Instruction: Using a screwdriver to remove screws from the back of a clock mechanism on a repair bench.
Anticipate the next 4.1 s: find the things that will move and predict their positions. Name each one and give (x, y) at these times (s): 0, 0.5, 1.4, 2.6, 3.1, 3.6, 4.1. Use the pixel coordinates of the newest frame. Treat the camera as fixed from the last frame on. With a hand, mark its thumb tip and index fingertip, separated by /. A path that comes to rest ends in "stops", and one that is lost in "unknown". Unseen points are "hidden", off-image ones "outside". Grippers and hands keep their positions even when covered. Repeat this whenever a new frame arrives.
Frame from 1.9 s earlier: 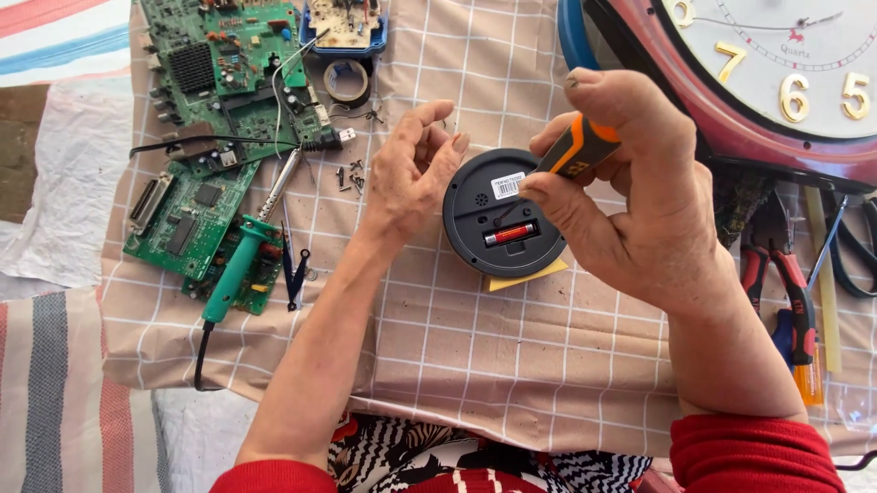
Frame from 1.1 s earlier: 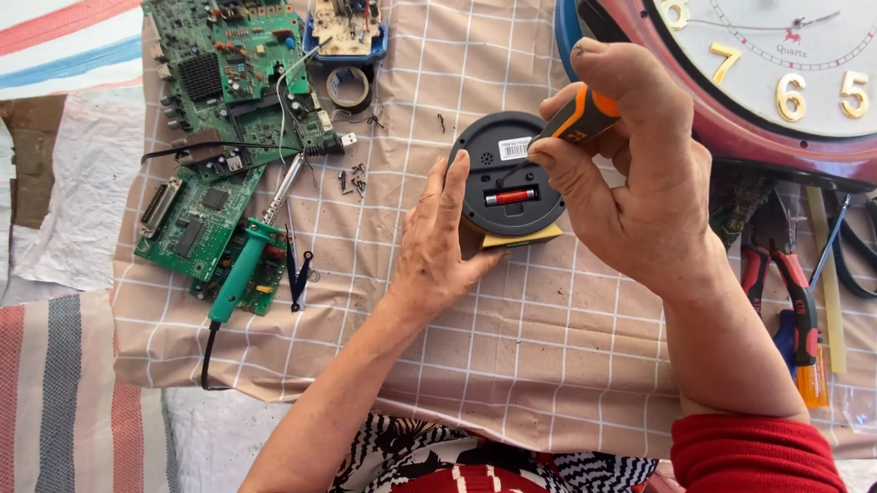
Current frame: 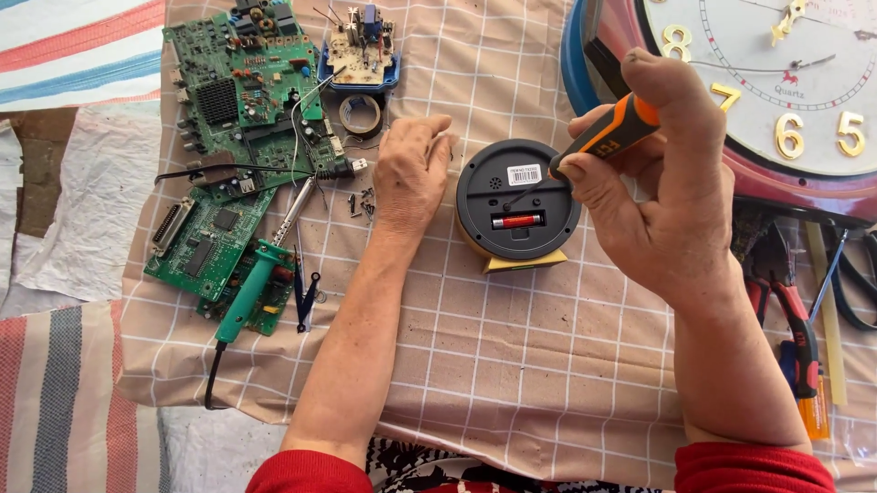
orange and black screwdriver: (603, 137) (602, 138) (644, 124) (610, 153) (627, 161) (626, 138) (602, 154)
left hand: (448, 137)/(445, 122) (428, 117)/(414, 127) (489, 148)/(476, 153) (488, 147)/(480, 152) (489, 146)/(481, 150) stops
right hand: (569, 165)/(637, 77) (568, 166)/(638, 81) (614, 138)/(690, 52) (586, 190)/(635, 109) (599, 165)/(671, 124) (622, 155)/(653, 93) (608, 175)/(617, 109)

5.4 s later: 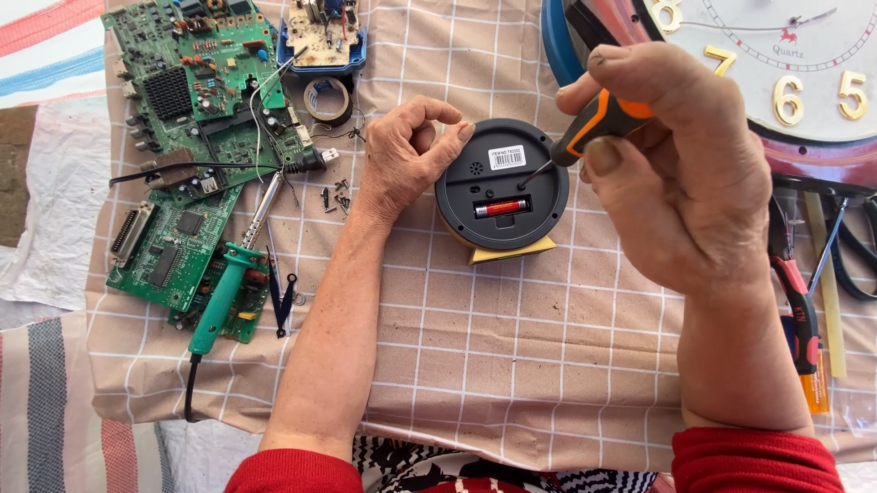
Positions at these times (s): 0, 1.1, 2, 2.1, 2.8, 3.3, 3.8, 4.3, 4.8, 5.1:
orange and black screwdriver: (595, 123) (615, 129) (593, 124) (606, 124) (613, 121) (601, 121) (621, 110) (647, 106) (661, 99) (613, 102)
right hand: (602, 147)/(618, 77) (569, 156)/(647, 93) (602, 144)/(611, 76) (577, 156)/(635, 66) (574, 152)/(652, 68) (610, 143)/(612, 70) (577, 135)/(632, 51) (592, 121)/(691, 43) (599, 115)/(694, 49) (610, 135)/(635, 36)

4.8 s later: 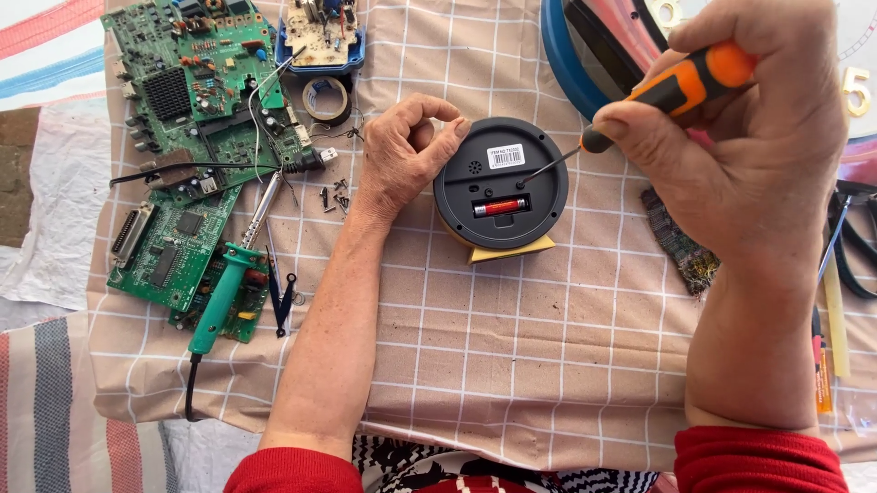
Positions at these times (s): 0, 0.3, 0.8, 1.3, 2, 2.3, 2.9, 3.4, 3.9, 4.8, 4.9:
orange and black screwdriver: (660, 96) (612, 99) (631, 102) (655, 93) (654, 86) (633, 99) (633, 115) (627, 103) (627, 91) (602, 112) (603, 108)
right hand: (598, 112)/(694, 45) (609, 133)/(634, 32) (581, 116)/outside (588, 116)/(686, 46) (594, 105)/(678, 25) (589, 126)/(653, 39) (591, 130)/(655, 67) (596, 115)/(651, 37) (589, 111)/(660, 1) (612, 141)/(624, 50) (607, 136)/(634, 46)

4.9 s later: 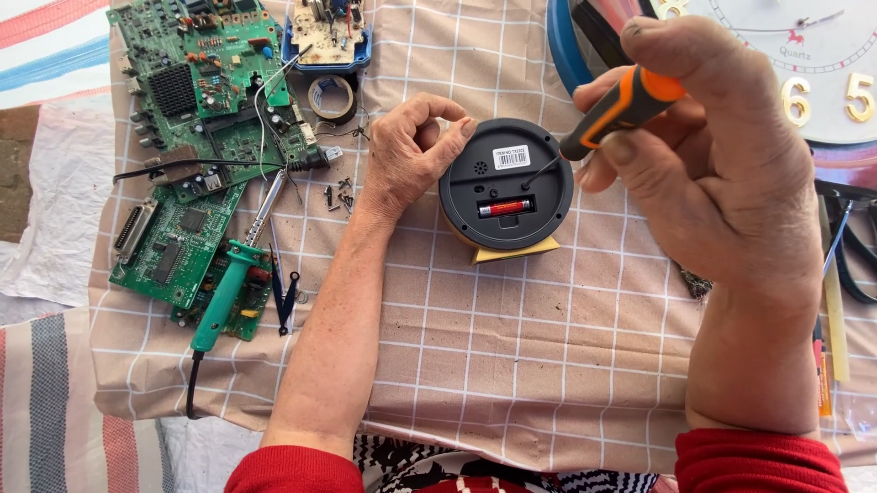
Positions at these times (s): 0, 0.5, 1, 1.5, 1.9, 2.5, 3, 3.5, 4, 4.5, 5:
orange and black screwdriver: (614, 110) (635, 102) (647, 102) (656, 107) (631, 116) (629, 101) (647, 111) (638, 104) (628, 100) (642, 106) (665, 132)
right hand: (617, 137)/(647, 49) (594, 116)/(664, 41) (600, 118)/(705, 45) (588, 136)/(704, 58) (621, 141)/(644, 56) (574, 133)/(676, 2) (590, 132)/(697, 63) (592, 136)/(675, 46) (586, 120)/(658, 23) (602, 118)/(691, 30) (659, 138)/(779, 23)

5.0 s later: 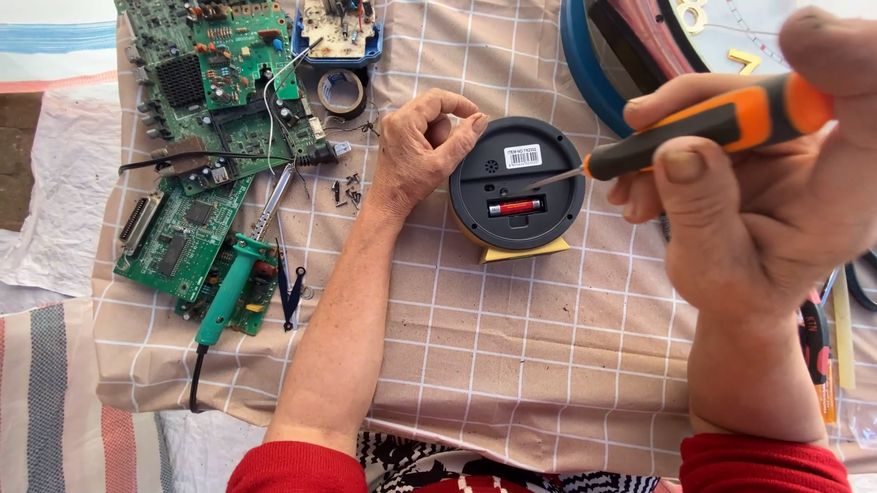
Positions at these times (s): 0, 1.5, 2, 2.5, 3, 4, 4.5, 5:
orange and black screwdriver: (692, 134) (621, 119) (631, 128) (627, 120) (613, 120) (608, 139) (615, 152) (621, 148)
right hand: (684, 141)/(819, 25) (654, 126)/(687, 51) (665, 131)/(699, 56) (658, 121)/(692, 51) (639, 136)/(666, 47) (628, 160)/(641, 75) (596, 179)/(653, 91) (577, 182)/(672, 105)

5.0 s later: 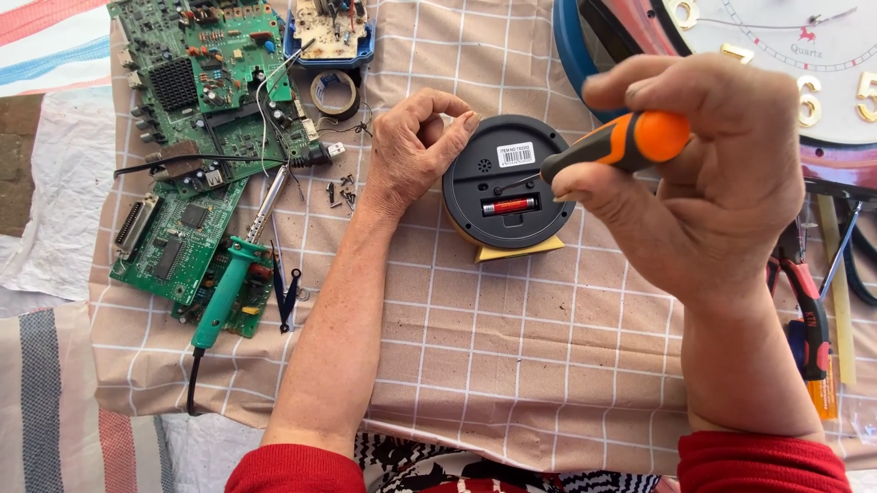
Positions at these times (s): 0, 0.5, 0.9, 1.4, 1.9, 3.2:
orange and black screwdriver: (610, 145) (599, 133) (650, 88) (621, 97) (610, 100) (579, 143)
right hand: (567, 180)/(660, 101) (602, 163)/(628, 69) (646, 99)/outside (611, 111)/(701, 12) (601, 111)/(681, 21) (555, 176)/(634, 97)

